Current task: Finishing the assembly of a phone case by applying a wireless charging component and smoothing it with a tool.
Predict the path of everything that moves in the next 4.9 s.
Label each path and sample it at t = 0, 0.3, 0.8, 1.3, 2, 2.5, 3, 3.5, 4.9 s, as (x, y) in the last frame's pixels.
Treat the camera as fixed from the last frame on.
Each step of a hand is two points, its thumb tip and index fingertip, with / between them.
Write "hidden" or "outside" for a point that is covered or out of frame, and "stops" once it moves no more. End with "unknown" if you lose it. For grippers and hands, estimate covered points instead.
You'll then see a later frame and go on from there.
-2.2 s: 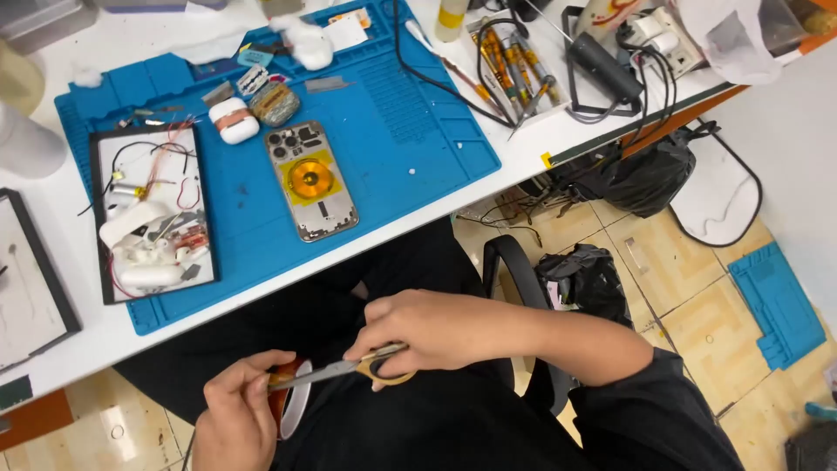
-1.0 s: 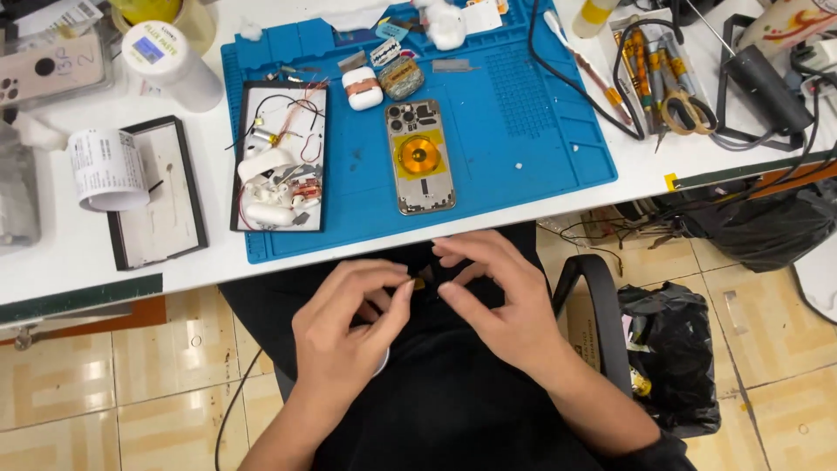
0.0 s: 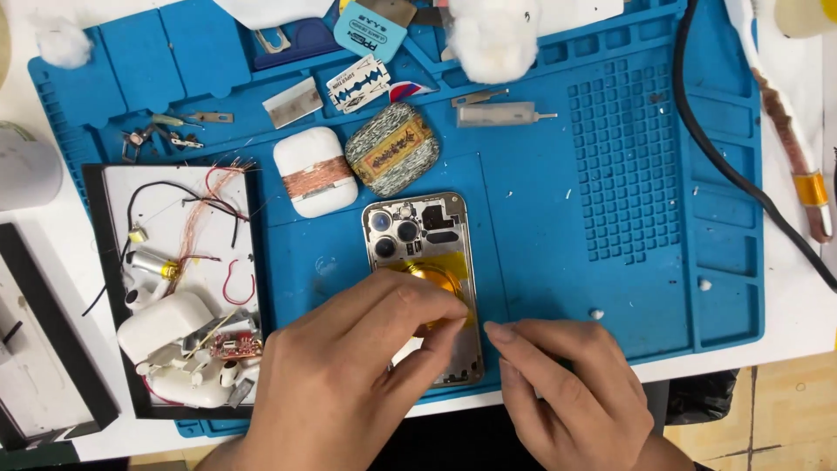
left hand: (459, 320)/(459, 320) (452, 315)/(460, 318) (454, 315)/(461, 312) (454, 314)/(463, 308) (454, 313)/(466, 306) (455, 314)/(465, 309) (458, 315)/(461, 307) (462, 319)/(462, 307) (475, 352)/(461, 295)
right hand: (505, 351)/(498, 325) (505, 352)/(495, 329) (500, 350)/(490, 323) (497, 344)/(487, 319) (498, 343)/(480, 316) (499, 350)/(474, 319) (493, 353)/(473, 319) (496, 356)/(471, 319) (494, 353)/(478, 315)

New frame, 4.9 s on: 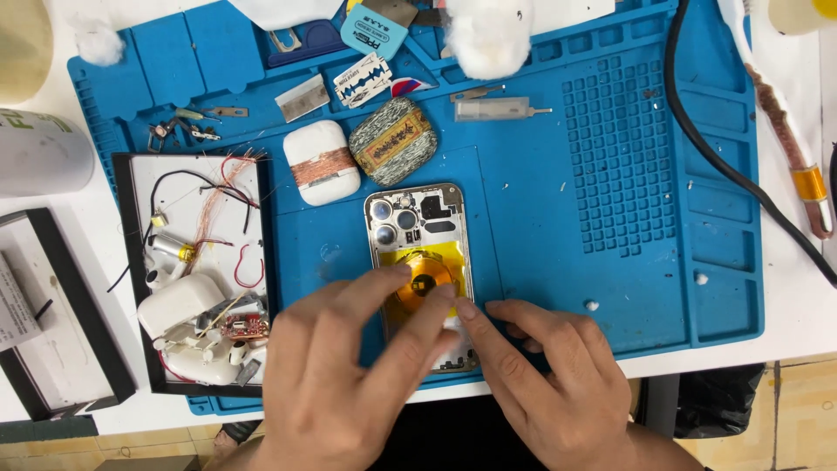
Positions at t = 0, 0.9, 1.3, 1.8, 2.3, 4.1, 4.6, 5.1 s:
small piece of yellow tape: (450, 311) (413, 293) stops
left hand: (459, 334)/(446, 279) (446, 390)/(358, 316) (431, 390)/(351, 302) (429, 397)/(351, 324) (409, 431)/(313, 361) unknown
right hand: (483, 341)/(468, 303) (438, 323)/(431, 263) (419, 329)/(415, 267) (417, 346)/(415, 285) (437, 382)/(425, 359) (635, 377)/(676, 342) (639, 365)/(678, 329) (566, 444)/(560, 410)

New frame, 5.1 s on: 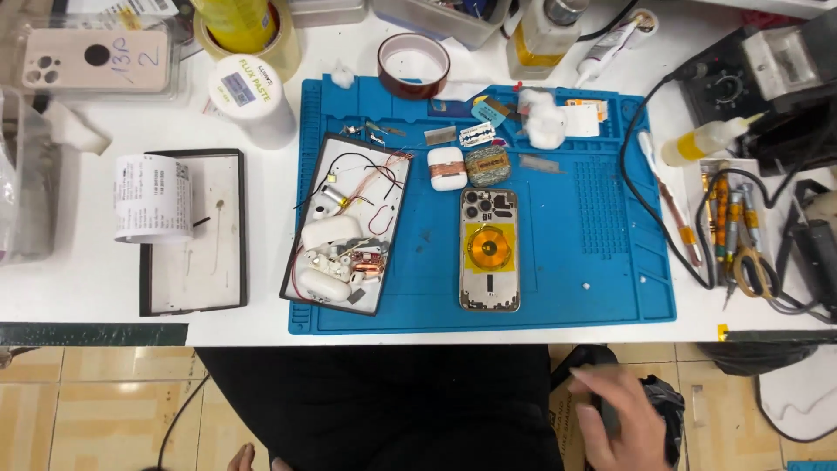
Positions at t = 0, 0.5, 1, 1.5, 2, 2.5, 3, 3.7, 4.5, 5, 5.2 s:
small flat metal scraper: (439, 135) (438, 141) (458, 104) (528, 430) (550, 382) (525, 377) (549, 363) (487, 259) (458, 165) (441, 113) (441, 113)
right hand: (586, 394)/(579, 373) (440, 144)/(438, 133) (471, 121)/(478, 123) (550, 441)/(540, 432) (548, 389)/(545, 380) (528, 398)/(544, 364) (552, 368)/(560, 359) (489, 262)/(492, 243) (447, 115)/(437, 108) (759, 308)/(786, 308) (757, 323)/(769, 304)

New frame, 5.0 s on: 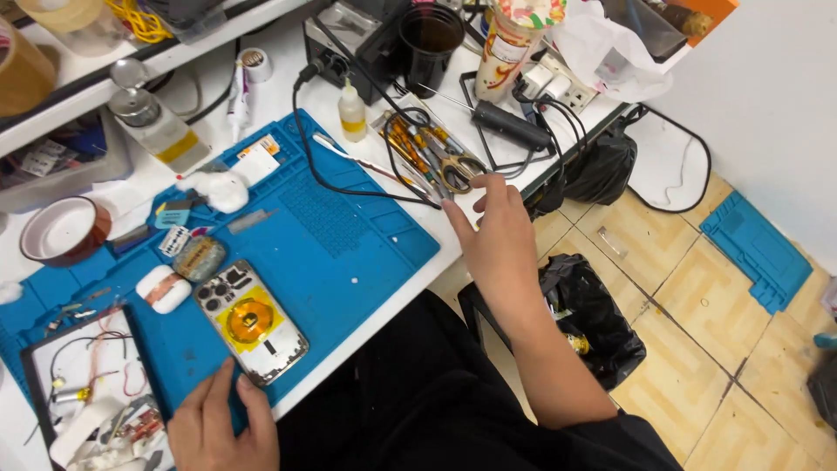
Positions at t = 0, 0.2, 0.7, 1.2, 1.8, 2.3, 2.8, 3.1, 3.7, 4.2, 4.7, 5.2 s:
tan-handled scissors: (455, 173) (461, 168) (469, 159) (454, 140) (456, 107) (455, 132) (544, 132) (405, 152) (115, 195) (63, 218) stops
left hand: (243, 377)/(228, 364) (241, 378)/(230, 366) (239, 382)/(230, 369) (238, 382)/(230, 368) (247, 385)/(235, 371) (246, 385)/(235, 372) (241, 399)/(230, 385) (233, 408)/(216, 397) (226, 407)/(213, 401) (236, 396)/(232, 385) (235, 386)/(231, 378) (234, 388)/(230, 381)
right hand: (441, 205)/(464, 188) (467, 209)/(466, 188) (490, 190)/(482, 177) (461, 173)/(466, 155) (460, 130)/(464, 126) (456, 155)/(474, 156) (544, 143)/(562, 148) (568, 159)/(555, 197) (66, 246)/(96, 228) (122, 270)/(120, 245) (471, 180)/(480, 168) (469, 166)/(466, 153)

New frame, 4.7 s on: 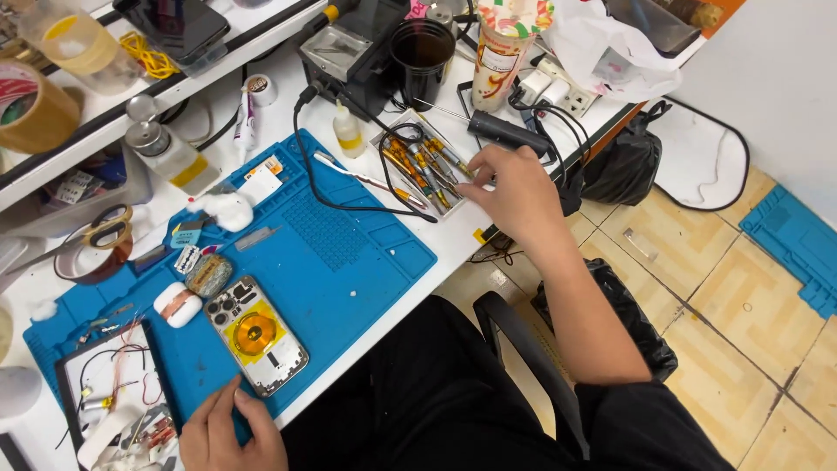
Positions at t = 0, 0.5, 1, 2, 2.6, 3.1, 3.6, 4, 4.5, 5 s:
orange screwdriver with green collar: hidden hidden hidden (442, 163) (442, 163) (442, 163) (454, 172) (454, 175) (487, 182) (466, 173)
right hand: (460, 188)/(470, 176) (461, 174)/(458, 161) (445, 174)/(451, 164) (455, 161)/(444, 169) (476, 148)/(461, 144) (465, 201)/(458, 190) (447, 223)/(449, 203) (460, 202)/(462, 201) (512, 227)/(505, 227) (502, 194)/(495, 195)

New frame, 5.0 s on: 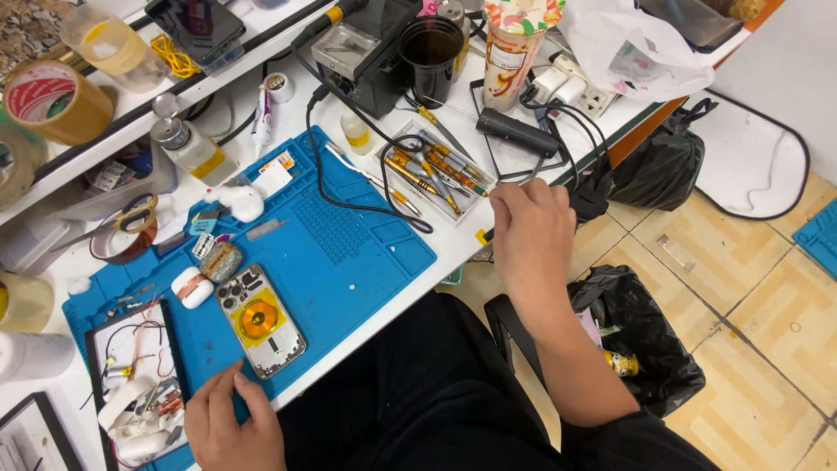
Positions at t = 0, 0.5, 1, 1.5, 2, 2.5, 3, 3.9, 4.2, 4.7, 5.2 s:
orange screwdriver with green collar: (454, 173) (439, 162) (439, 162) (439, 162) (439, 162) hidden hidden hidden hidden hidden hidden
slim silver metal tool: hidden (451, 183) (440, 185) (466, 164) (465, 184) hidden hidden hidden hidden hidden (473, 186)
right hand: (498, 195)/(492, 196) (449, 186)/(465, 168) (451, 185)/(453, 193) (489, 168)/(491, 188) (492, 194)/(497, 226) (439, 162)/(437, 164) (430, 176)/(432, 173) (441, 183)/(448, 182) (439, 183)/(452, 183) (456, 168)/(456, 164) (489, 181)/(503, 194)

